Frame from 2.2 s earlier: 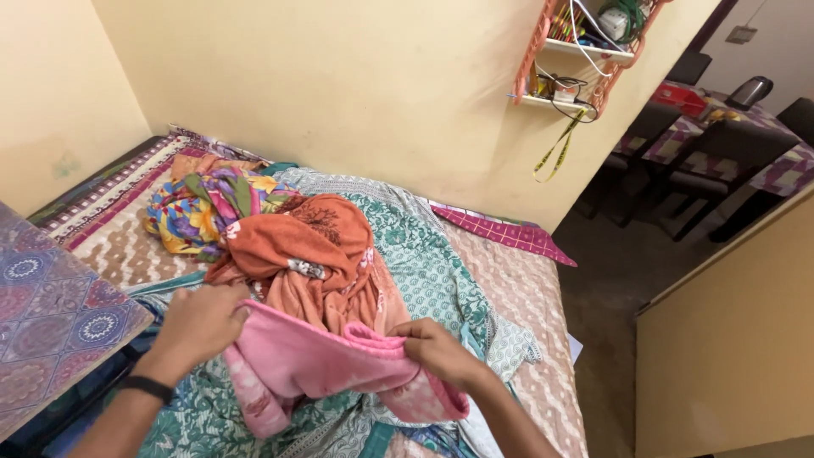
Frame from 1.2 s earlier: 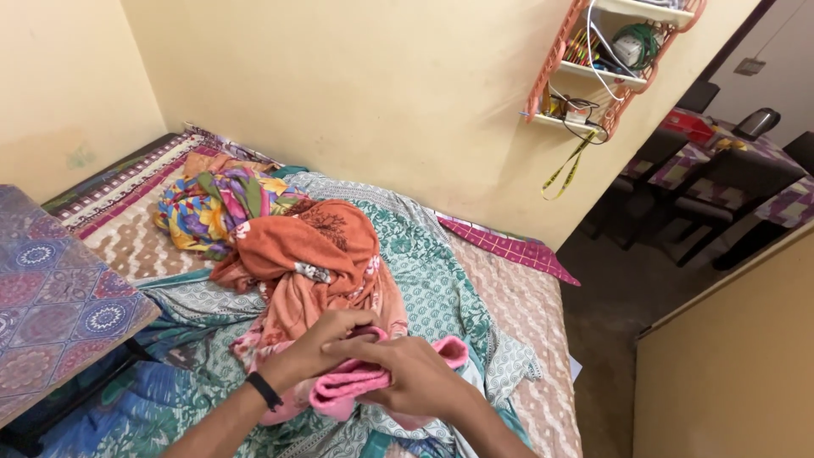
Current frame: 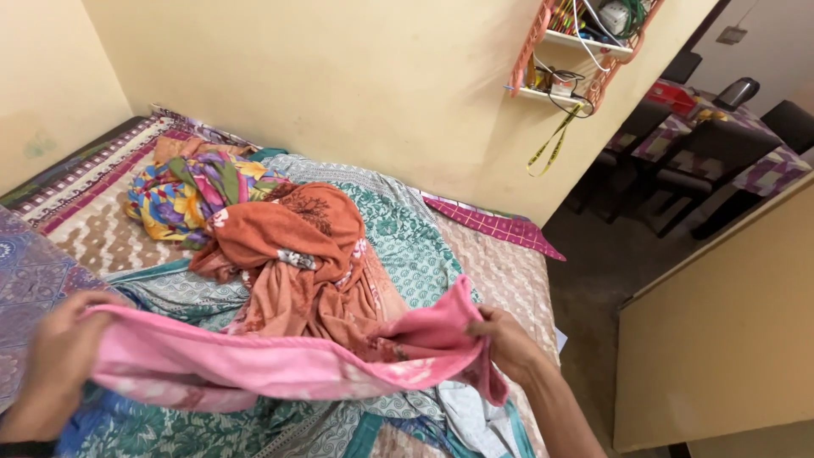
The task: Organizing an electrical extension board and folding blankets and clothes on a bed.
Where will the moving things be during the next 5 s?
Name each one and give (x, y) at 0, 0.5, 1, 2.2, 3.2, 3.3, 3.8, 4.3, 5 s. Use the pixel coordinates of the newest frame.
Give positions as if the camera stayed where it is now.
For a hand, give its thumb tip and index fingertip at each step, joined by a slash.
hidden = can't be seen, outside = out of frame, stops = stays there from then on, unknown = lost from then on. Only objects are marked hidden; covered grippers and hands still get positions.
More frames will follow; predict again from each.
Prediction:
pink and orange floral blanket: (299, 305) (297, 322) (310, 314) (311, 313) (292, 324) (294, 324) (292, 317) (308, 320) (293, 312)
left hand: (106, 316)/(118, 309) (186, 339)/(179, 313) (397, 378)/(388, 350) (298, 368)/(287, 362) (364, 361)/(368, 337) (366, 360)/(370, 334) (354, 375)/(352, 356) (287, 389)/(289, 386) (338, 378)/(324, 374)
right hand: (468, 325)/(462, 314) (428, 317)/(421, 307) (441, 261)/(453, 248) (490, 283)/(488, 277) (376, 342)/(364, 365) (368, 334)/(356, 358) (407, 302)/(401, 307) (425, 310)/(417, 293) (344, 392)/(335, 361)

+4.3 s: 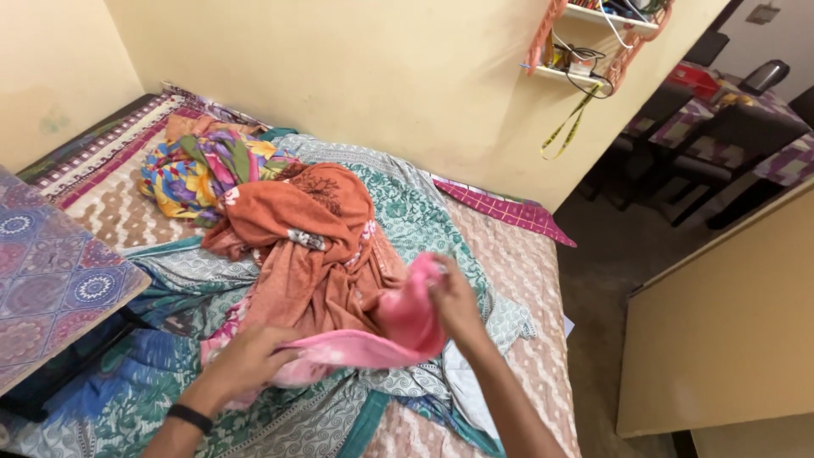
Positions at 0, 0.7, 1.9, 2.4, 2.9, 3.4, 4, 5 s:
pink and orange floral blanket: (320, 286) (306, 277) (325, 294) (327, 283) (317, 280) (314, 275) (316, 283) (335, 266)
left hand: (299, 351)/(300, 348) (348, 341)/(335, 338) (348, 412)/(341, 397) (350, 348)/(342, 337) (357, 321)/(365, 317) (354, 334)/(359, 298) (386, 352)/(378, 305) (353, 324)/(352, 337)
right hand: (434, 282)/(427, 266) (354, 354)/(346, 325) (470, 269)/(462, 256) (436, 268)/(429, 252) (377, 318)/(381, 301) (356, 322)/(367, 296) (392, 308)/(394, 290) (392, 316)/(387, 308)

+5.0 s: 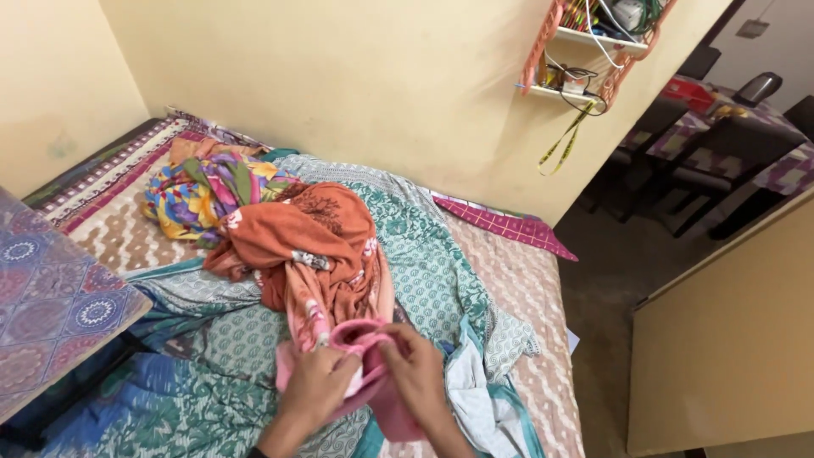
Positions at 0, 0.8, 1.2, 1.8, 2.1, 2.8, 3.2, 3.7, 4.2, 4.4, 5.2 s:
left hand: (349, 351)/(348, 364) (348, 359)/(356, 351) (348, 365)/(341, 343) (248, 327)/(261, 320) (361, 371)/(361, 351) (368, 369)/(362, 351) (364, 410)/(378, 362) (374, 398)/(370, 398) (286, 432)/(285, 436) (335, 393)/(343, 385) (348, 371)/(355, 354)
right hand: (388, 342)/(383, 334) (385, 352)/(386, 347) (379, 354)/(379, 341) (415, 364)/(412, 353) (407, 336)/(408, 309) (382, 356)/(386, 340) (366, 377)/(377, 344) (404, 351)/(393, 337) (497, 301)/(492, 296) (429, 328)/(438, 322) (375, 375)/(366, 365)

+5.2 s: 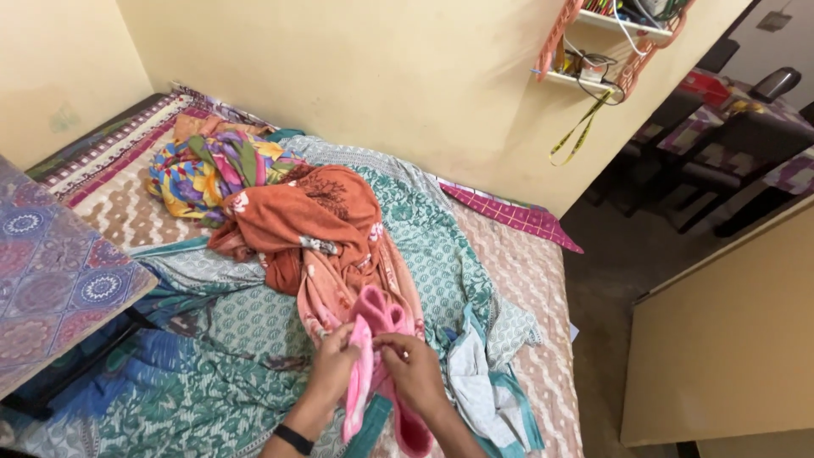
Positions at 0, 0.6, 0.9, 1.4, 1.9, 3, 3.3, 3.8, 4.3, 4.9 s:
pink and orange floral blanket: (337, 274) (343, 273) (340, 273) (343, 276) (360, 274) (377, 248) (391, 263) (408, 250) (319, 259) (381, 328)
left hand: (357, 346)/(365, 330) (363, 373)/(361, 323) (352, 358)/(352, 347) (352, 380)/(366, 359) (357, 393)/(381, 354) (390, 367)/(415, 339) (378, 375)/(402, 349) (372, 296)/(377, 293) (201, 252)/(218, 225) (444, 287)/(429, 251)
right hand: (384, 350)/(376, 341) (374, 362)/(371, 344) (351, 391)/(365, 346) (403, 397)/(397, 380) (409, 363)/(398, 348) (455, 311)/(438, 275) (509, 314)/(509, 280) (530, 199)/(541, 168) (456, 235)/(443, 208) (481, 235)/(490, 210)

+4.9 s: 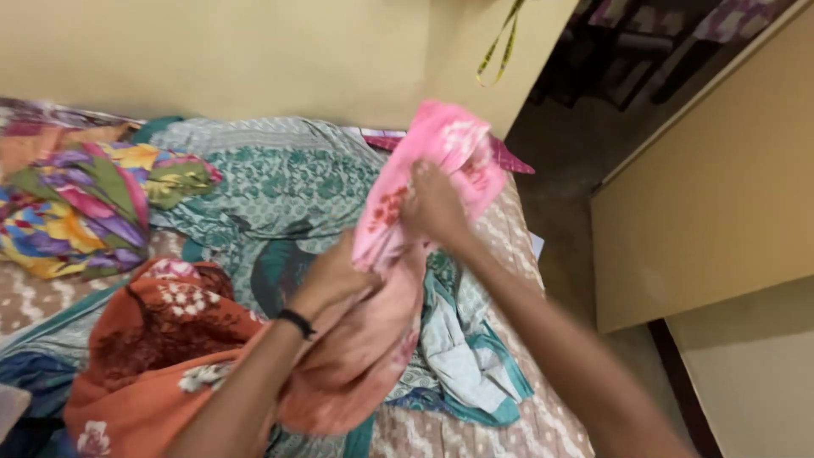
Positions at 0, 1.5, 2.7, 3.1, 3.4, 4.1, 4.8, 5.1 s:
pink and orange floral blanket: (324, 343) (320, 347) (330, 308) (378, 281) (406, 264) (373, 302) (378, 341) (377, 353)
left hand: (381, 278)/(356, 237) (318, 328)/(304, 326) (310, 306)/(311, 321) (391, 278)/(380, 250) (320, 348)/(309, 321) (273, 282)/(282, 314) (342, 354)/(299, 298) (278, 332)/(285, 310)
right hand: (414, 195)/(416, 163) (359, 395)/(365, 394) (379, 326)/(373, 304) (401, 266)/(384, 263) (453, 202)/(427, 199) (339, 327)/(340, 304) (346, 309)/(346, 319) (395, 265)/(389, 275)

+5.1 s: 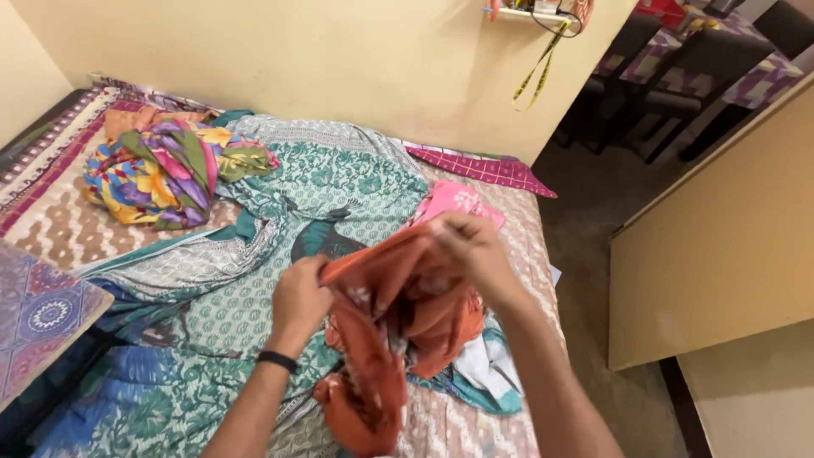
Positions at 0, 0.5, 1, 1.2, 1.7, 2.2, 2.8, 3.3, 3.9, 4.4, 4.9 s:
pink and orange floral blanket: (407, 305) (404, 304) (414, 291) (403, 292) (425, 293) (428, 295) (429, 286) (412, 293) (437, 283) stops
left hand: (324, 282)/(331, 266) (324, 259)/(334, 244) (229, 285)/(234, 263) (200, 269)/(198, 257) (319, 291)/(327, 293) (329, 289)/(325, 268) (330, 286)/(326, 276) (263, 247)/(253, 242) (350, 300)/(359, 263) (369, 300)/(368, 250) (368, 299)/(375, 253)
right hand: (435, 228)/(428, 237) (384, 281)/(392, 226) (566, 219)/(550, 204) (578, 226)/(565, 210) (362, 308)/(357, 285) (356, 286)/(360, 288) (354, 293)/(368, 293) (414, 266)/(427, 279) (361, 303)/(364, 275) (371, 289)/(369, 277) (386, 314)/(374, 280)

